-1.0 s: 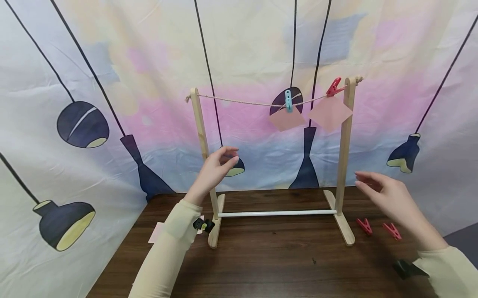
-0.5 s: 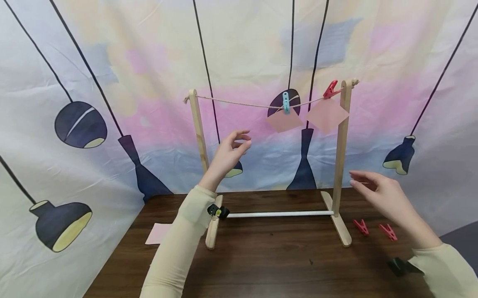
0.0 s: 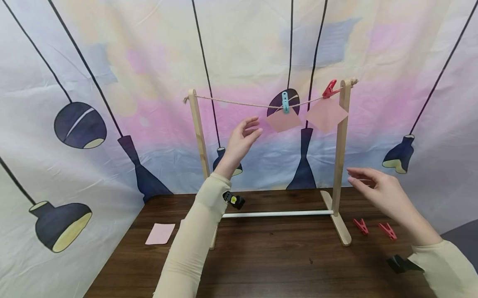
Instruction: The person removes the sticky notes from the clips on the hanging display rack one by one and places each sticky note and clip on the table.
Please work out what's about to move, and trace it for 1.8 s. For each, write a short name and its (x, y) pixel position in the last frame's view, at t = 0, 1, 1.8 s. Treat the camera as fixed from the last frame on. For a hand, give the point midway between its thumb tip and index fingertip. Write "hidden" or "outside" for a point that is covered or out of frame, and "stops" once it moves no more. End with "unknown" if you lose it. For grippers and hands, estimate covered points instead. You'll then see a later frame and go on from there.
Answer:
left hand: (254, 123) (271, 134) (272, 135)
right hand: (344, 175) (343, 150) (327, 100)

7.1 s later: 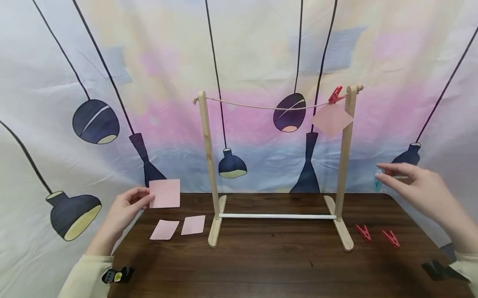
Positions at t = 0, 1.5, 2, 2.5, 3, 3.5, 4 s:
pink sticky note: (165, 194) (148, 257) stops
light blue clothespin: (378, 180) hidden (375, 261) stops
left hand: (146, 195) (131, 258) (133, 253) (155, 223) (210, 193) (252, 161) (273, 138)

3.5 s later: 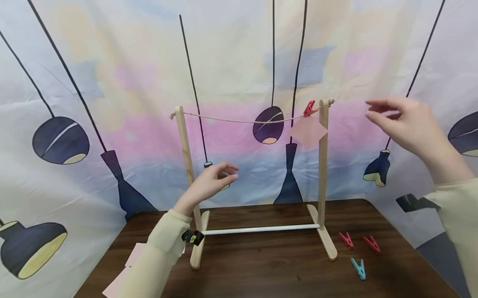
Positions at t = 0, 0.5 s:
left hand: (232, 174) (253, 150)
right hand: (362, 108) (343, 77)

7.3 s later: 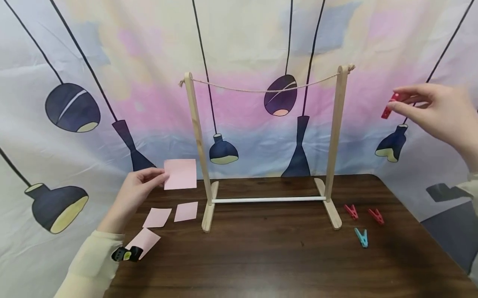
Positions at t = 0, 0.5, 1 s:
pink sticky note: hidden (176, 195) (177, 217)
red clothespin: hidden (407, 161) (405, 212)

